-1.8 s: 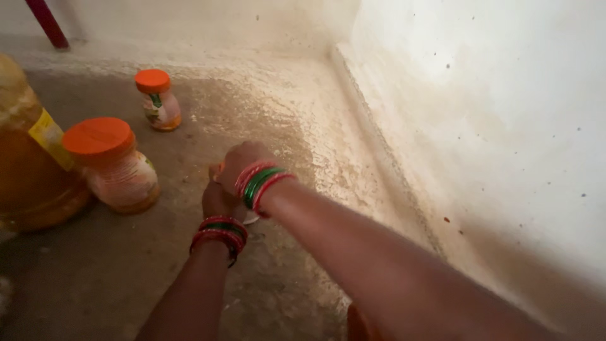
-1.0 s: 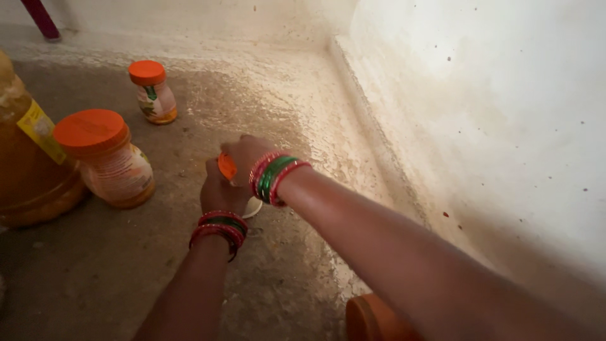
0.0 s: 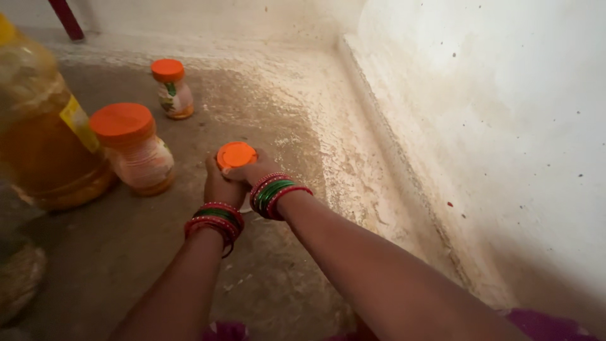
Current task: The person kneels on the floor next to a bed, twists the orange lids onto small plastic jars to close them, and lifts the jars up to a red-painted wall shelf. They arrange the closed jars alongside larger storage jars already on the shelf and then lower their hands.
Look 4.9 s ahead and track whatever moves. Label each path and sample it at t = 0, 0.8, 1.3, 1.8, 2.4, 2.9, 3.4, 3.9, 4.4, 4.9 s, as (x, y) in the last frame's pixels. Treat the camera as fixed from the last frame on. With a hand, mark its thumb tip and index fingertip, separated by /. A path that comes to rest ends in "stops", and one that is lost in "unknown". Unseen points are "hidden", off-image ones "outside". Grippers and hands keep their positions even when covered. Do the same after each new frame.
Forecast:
small cream-white plastic jar: (241, 184) (98, 210) (104, 213) (97, 210) (91, 225) stops
orange lid with loop handle: (236, 155) (76, 185) (84, 188) (73, 185) (59, 201) stops
small clear jar with green label: (174, 95) (174, 95) (174, 95) (174, 95) (174, 95) (174, 95) (174, 88) (175, 82) (201, 95) (265, 134)
plain orange ribbed screw lid: (168, 69) (168, 69) (168, 69) (168, 69) (168, 69) (168, 69) (167, 66) (167, 64) (195, 74) (260, 111)
left hand: (252, 168)/(222, 153) (91, 190)/(61, 176) (46, 180)/(70, 167) (56, 175)/(47, 163) (127, 144)/(79, 126) (203, 108)/(195, 91) (193, 78)/(176, 54) (193, 72)/(169, 64) (190, 82)/(175, 68) (270, 118)/(250, 109)
right hand: (226, 170)/(242, 153) (74, 147)/(65, 175) (97, 160)/(97, 164) (87, 160)/(87, 161) (133, 132)/(124, 131) (198, 86)/(193, 86) (198, 59)/(195, 49) (186, 55)/(187, 67) (219, 63)/(208, 76) (272, 114)/(271, 106)

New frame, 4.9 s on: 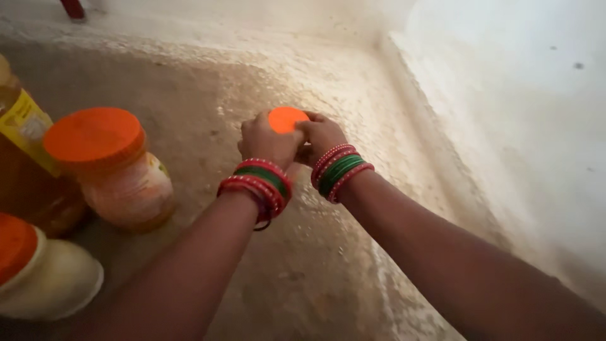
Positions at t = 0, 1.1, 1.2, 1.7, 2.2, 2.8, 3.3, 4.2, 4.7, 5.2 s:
small clear jar with green label: (291, 148) (307, 222) stops
plain orange ribbed screw lid: (288, 120) (317, 194) (316, 194) (316, 196) (315, 193) (316, 197) (316, 195) (320, 198) (322, 199) (318, 196)
left hand: (300, 131)/(275, 117) (306, 198)/(297, 187) (314, 203)/(298, 187) (330, 220)/(302, 183) (317, 211)/(303, 195) (319, 222)/(305, 195) (317, 215)/(299, 197) (313, 202)/(305, 183) (321, 218)/(298, 191) (326, 220)/(302, 187)
right hand: (301, 125)/(299, 113) (298, 207)/(315, 201) (297, 209)/(316, 201) (307, 210)/(310, 189) (288, 208)/(311, 180) (302, 205)/(295, 178) (296, 201)/(310, 192) (300, 219)/(291, 193) (312, 221)/(297, 203) (306, 214)/(292, 199)

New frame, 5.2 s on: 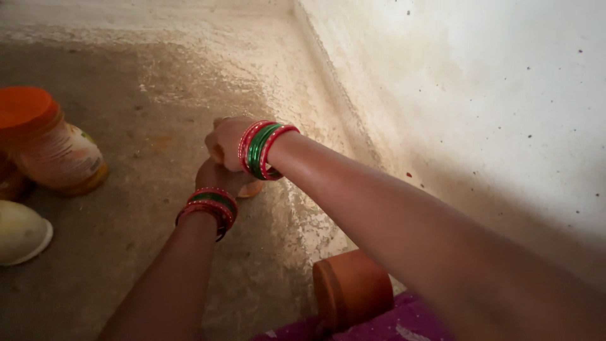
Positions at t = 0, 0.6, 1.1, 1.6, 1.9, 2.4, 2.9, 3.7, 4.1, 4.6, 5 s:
small clear jar with green label: (243, 172) (245, 171) (245, 171) (244, 168) (242, 170) (241, 173) (241, 176) (242, 174) (244, 171) (241, 159) (239, 126)
plain orange ribbed screw lid: (237, 146) (239, 146) (239, 129) (259, 126) (247, 137) (236, 149) (237, 154) (238, 147) (240, 145) (238, 130) (237, 89)
left hand: (258, 171)/(235, 147) (258, 173)/(238, 144) (261, 174)/(244, 145) (262, 175)/(245, 145) (261, 172)/(241, 142) (258, 173)/(233, 146) (257, 169)/(235, 150) (252, 165)/(235, 151) (255, 167)/(235, 154) (256, 145)/(250, 133) (256, 110)/(248, 94)
right hand: (230, 162)/(218, 154) (227, 159)/(213, 143) (230, 147)/(219, 127) (245, 118)/(244, 106) (238, 147)/(230, 118) (231, 167)/(211, 136) (235, 160)/(216, 142) (228, 160)/(231, 141) (229, 152)/(245, 136) (247, 125)/(240, 130) (253, 75)/(239, 83)

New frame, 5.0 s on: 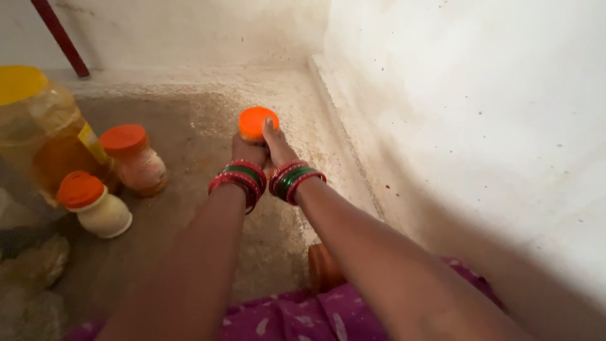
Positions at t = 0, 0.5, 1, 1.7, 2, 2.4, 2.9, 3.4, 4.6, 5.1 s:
small clear jar with green label: (259, 150) (270, 116) (265, 115) (261, 107) (276, 110) (259, 120) (234, 121) (217, 116) (227, 113) (217, 117)
plain orange ribbed screw lid: (259, 123) (269, 87) (264, 83) (258, 74) (275, 76) (256, 90) (229, 96) (211, 93) (221, 89) (211, 92)
left hand: (272, 138)/(267, 127) (285, 107)/(281, 100) (283, 105)/(277, 104) (294, 87)/(280, 83) (315, 96)/(290, 94) (294, 108)/(280, 109) (247, 110)/(245, 111) (229, 105)/(221, 104) (238, 114)/(222, 109) (232, 115)/(215, 108)
right hand: (270, 114)/(261, 120) (295, 78)/(264, 95) (291, 72)/(270, 92) (286, 54)/(252, 84) (297, 51)/(263, 83) (278, 67)/(253, 106) (243, 77)/(229, 103) (224, 73)/(207, 90) (228, 78)/(214, 103) (222, 81)/(209, 109)

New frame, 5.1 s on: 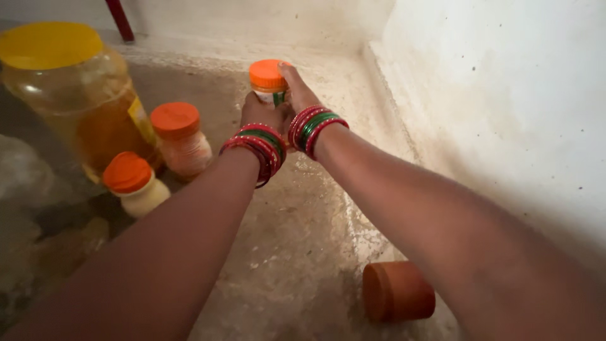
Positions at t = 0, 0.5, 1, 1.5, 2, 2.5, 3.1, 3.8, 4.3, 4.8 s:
small clear jar with green label: (272, 103) (246, 102) (236, 104) (255, 91) (293, 66) (289, 81) outside outside outside hidden
plain orange ribbed screw lid: (269, 74) (239, 70) (228, 70) (249, 59) (291, 35) (288, 56) outside outside outside hidden
left hand: (288, 103)/(269, 93) (264, 102)/(243, 95) (251, 102)/(230, 97) (271, 89)/(251, 83) (301, 66)/(289, 58) (302, 77)/(286, 67) (261, 1)/outside outside outside unknown
right hand: (286, 63)/(263, 93) (250, 54)/(237, 88) (240, 52)/(218, 85) (264, 39)/(258, 71) (309, 18)/(301, 43) (308, 48)/(285, 70) outside outside outside outside

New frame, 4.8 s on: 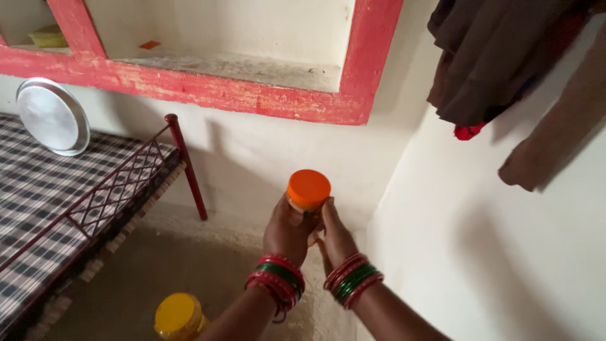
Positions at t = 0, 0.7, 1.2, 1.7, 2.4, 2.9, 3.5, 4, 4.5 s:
small clear jar with green label: (308, 212) (346, 194) (317, 159) (273, 122) (270, 81) (290, 72) (284, 62) (294, 77) (308, 79)
plain orange ribbed screw lid: (309, 188) (348, 168) (321, 136) (275, 97) (269, 59) (289, 53) (284, 45) (295, 62) (310, 64)
left hand: (317, 207)/(310, 190) (359, 187)/(351, 173) (321, 161)/(320, 138) (252, 99)/(268, 110) (255, 58)/(268, 64) (274, 50)/(282, 57) (271, 46)/(281, 54) (281, 59)/(289, 66) (297, 61)/(302, 68)
right hand: (333, 199)/(309, 215) (369, 180)/(346, 198) (337, 152)/(322, 153) (292, 107)/(280, 111) (287, 68)/(272, 75) (305, 57)/(290, 61) (296, 49)/(287, 53) (306, 69)/(300, 71) (320, 67)/(315, 71)

